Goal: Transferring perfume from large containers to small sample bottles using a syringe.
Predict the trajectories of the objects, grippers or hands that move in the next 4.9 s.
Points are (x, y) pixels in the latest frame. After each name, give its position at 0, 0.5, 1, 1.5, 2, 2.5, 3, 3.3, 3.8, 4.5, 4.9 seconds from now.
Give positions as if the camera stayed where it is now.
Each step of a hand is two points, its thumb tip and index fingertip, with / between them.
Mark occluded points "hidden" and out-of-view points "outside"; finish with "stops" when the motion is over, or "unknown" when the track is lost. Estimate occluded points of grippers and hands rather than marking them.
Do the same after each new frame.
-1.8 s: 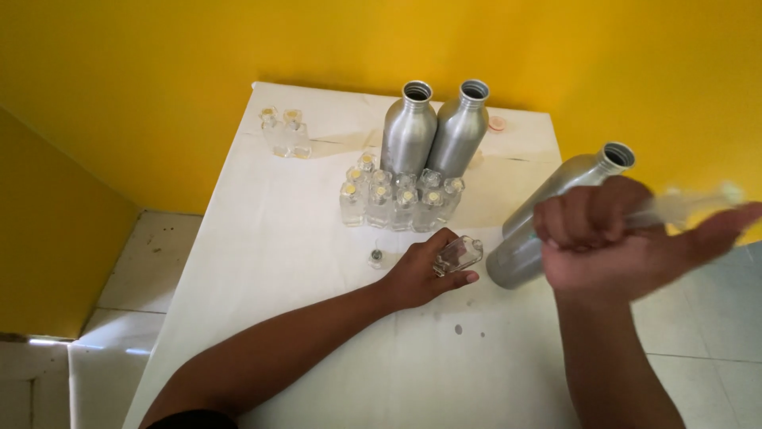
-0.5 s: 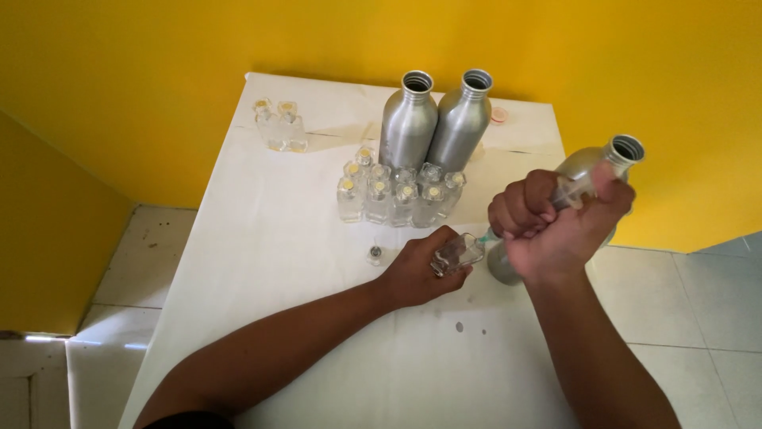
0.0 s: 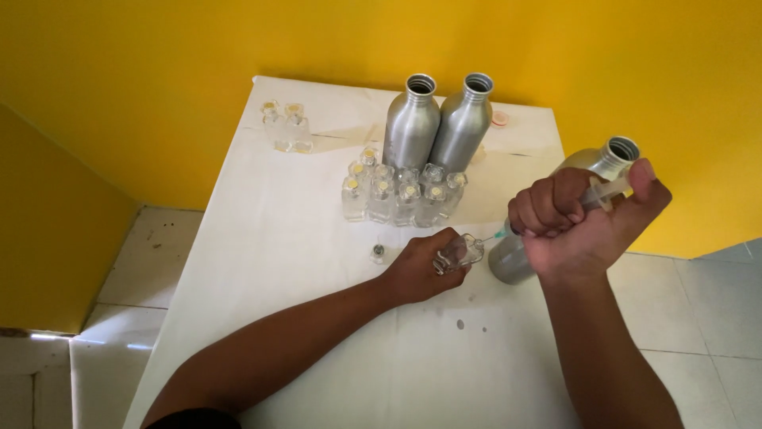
clear plastic syringe with needle: (566, 206) (553, 202) (571, 206) (555, 205) (590, 184) (705, 191) (628, 157) (636, 152) (640, 160) (645, 157) (658, 157)
left hand: (463, 274)/(458, 257) (466, 274)/(463, 252) (464, 275)/(459, 257) (469, 266)/(465, 241) (466, 270)/(463, 244) stops
right hand: (648, 169)/(588, 220) (606, 161)/(571, 213) (655, 168)/(595, 221) (605, 169)/(569, 220) (664, 168)/(606, 156) outside/(732, 177) (626, 108)/(638, 116) (638, 108)/(649, 120) (669, 129)/(663, 118) (673, 122)/(660, 127) (711, 126)/(671, 124)

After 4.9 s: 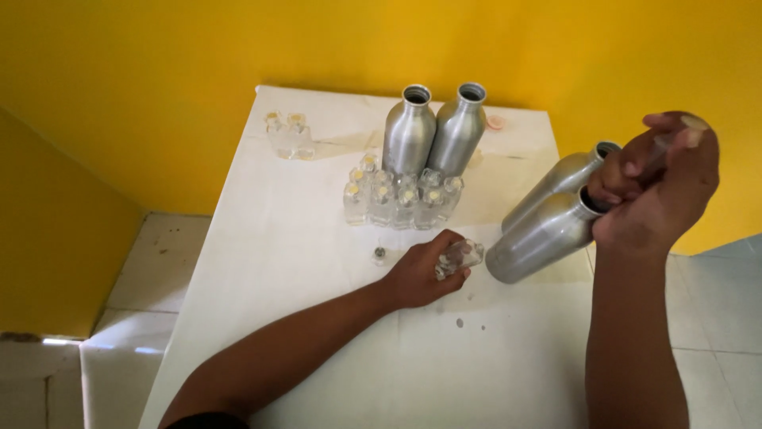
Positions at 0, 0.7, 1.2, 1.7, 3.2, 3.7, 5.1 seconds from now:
clear plastic syringe with needle: (649, 161) (666, 163) (653, 163) (643, 162) (638, 165) (636, 163) (723, 229)
left hand: (464, 277)/(464, 250) (463, 277)/(465, 251) (461, 276)/(462, 251) (463, 279)/(463, 253) (453, 265)/(460, 247) (461, 271)/(463, 249) (460, 272)/(462, 252)
right hand: (698, 131)/(660, 129) (722, 145)/(673, 128) (706, 147)/(655, 129) (689, 137)/(644, 130) (675, 131)/(635, 145) (675, 131)/(641, 133) outside/(744, 229)

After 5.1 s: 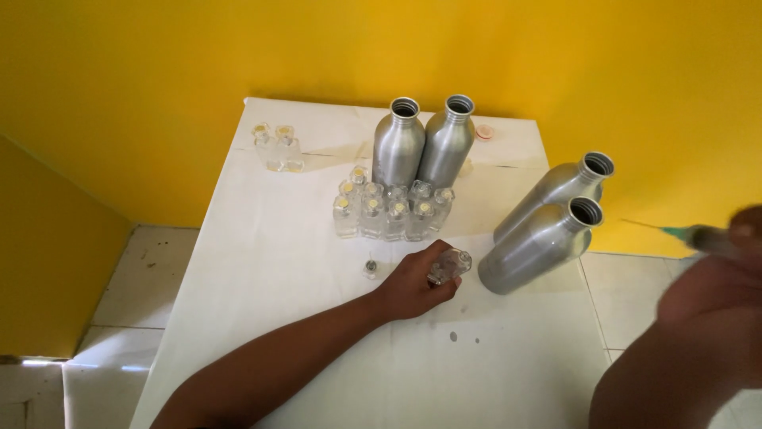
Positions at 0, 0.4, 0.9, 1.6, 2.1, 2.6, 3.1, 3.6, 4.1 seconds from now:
clear plastic syringe with needle: (712, 241) (607, 238) (535, 219) (547, 225) (495, 205) (698, 248) (612, 178) (608, 172) (614, 170)
left hand: (456, 285)/(458, 264) (460, 284)/(458, 263) (460, 273)/(449, 249) (459, 284)/(450, 256) (463, 282)/(454, 258) stops
right hand: outside/(733, 240) (702, 253)/(604, 270) (596, 193)/(541, 233) (605, 198)/(562, 240) (530, 183)/(480, 213) outside/(709, 240) (646, 136)/(645, 136) (634, 132)/(627, 139) (641, 134)/(634, 139)

